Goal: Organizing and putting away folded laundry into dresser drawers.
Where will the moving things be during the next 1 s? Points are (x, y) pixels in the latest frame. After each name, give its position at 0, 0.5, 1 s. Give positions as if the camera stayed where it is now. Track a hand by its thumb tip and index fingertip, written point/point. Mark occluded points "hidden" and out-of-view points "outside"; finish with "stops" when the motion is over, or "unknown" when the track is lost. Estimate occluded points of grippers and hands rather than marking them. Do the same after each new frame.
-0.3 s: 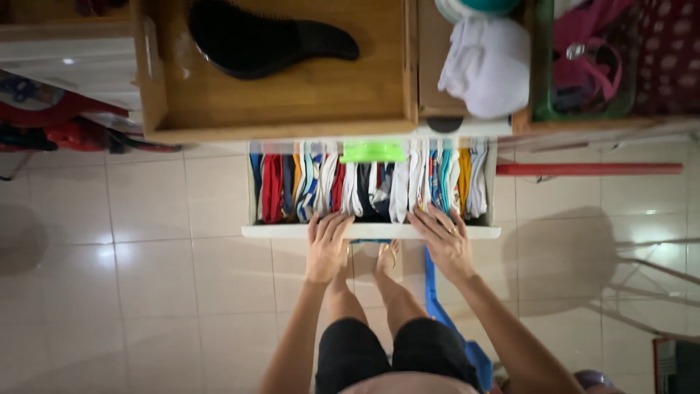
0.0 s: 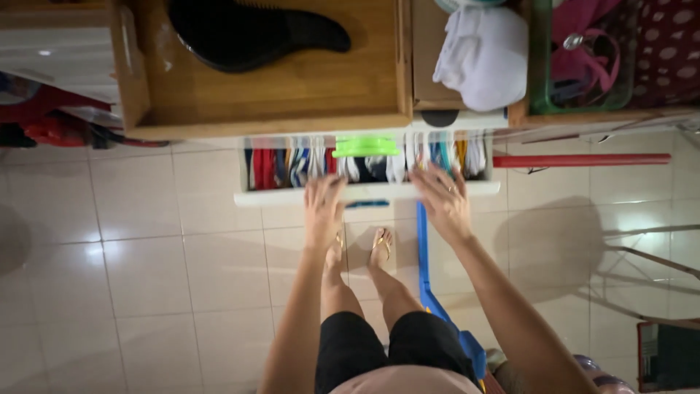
left hand: (347, 204)/(344, 184) (340, 206)/(330, 192) (308, 198)/(308, 183)
right hand: (424, 198)/(415, 174) (395, 192)/(398, 166) (406, 204)/(414, 183)

